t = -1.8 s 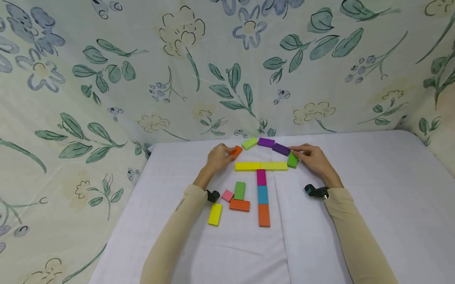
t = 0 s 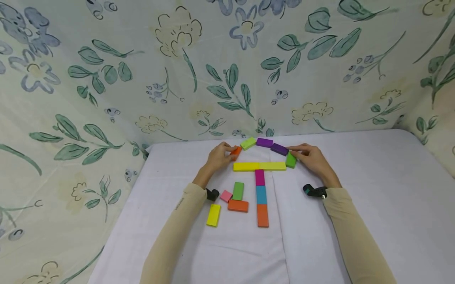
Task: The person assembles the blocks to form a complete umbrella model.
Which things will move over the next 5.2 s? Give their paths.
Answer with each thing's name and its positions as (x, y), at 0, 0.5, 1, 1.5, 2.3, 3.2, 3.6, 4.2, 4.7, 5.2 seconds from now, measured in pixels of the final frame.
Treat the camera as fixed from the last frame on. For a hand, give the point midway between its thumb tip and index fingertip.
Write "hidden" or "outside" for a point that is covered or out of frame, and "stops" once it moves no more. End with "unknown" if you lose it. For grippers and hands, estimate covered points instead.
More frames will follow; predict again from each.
green rectangular block: (238, 191) (238, 191) (238, 191) (238, 191) (238, 191) (233, 186) (227, 178) (225, 167) (228, 164) (228, 163)
left hand: (240, 152) (240, 154) (239, 154) (225, 167) (240, 189) (237, 188) (230, 180) (228, 168) (231, 165) (231, 164)

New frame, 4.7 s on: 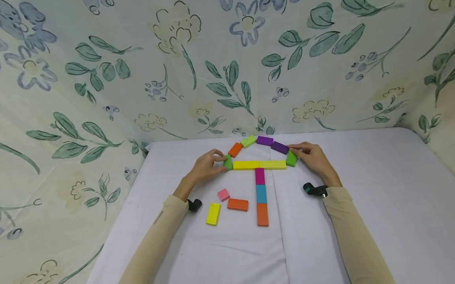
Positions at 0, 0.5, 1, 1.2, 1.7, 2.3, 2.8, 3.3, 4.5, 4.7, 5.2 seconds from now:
left hand: (231, 164) (231, 162) (229, 160) (230, 162) (230, 163) (230, 164) (230, 164) (230, 164) (233, 209) stops
right hand: (295, 148) (295, 148) (295, 148) (295, 148) (295, 148) (295, 149) (296, 150) (280, 175) (293, 161) stops

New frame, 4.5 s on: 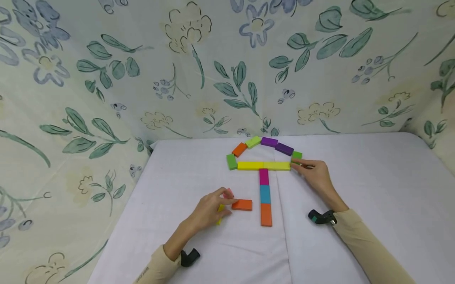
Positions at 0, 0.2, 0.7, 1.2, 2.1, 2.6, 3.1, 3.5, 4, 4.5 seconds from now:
orange rectangular block: (242, 204) (242, 204) (242, 204) (243, 214) (256, 235) (259, 233) stops
left hand: (238, 208) (239, 207) (240, 207) (240, 213) (255, 232) (257, 232) stops

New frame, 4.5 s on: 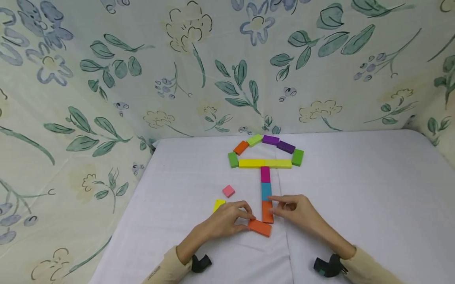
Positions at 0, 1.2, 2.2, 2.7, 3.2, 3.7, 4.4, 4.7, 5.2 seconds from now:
yellow rectangular block: (218, 207) (219, 210) (223, 213) (227, 213) (235, 213) (239, 212) stops
left hand: (257, 226) (226, 208) (228, 211) (230, 212) (238, 212) (242, 210) (243, 207) (233, 193) (233, 193)
right hand: (273, 205) (268, 226) unknown

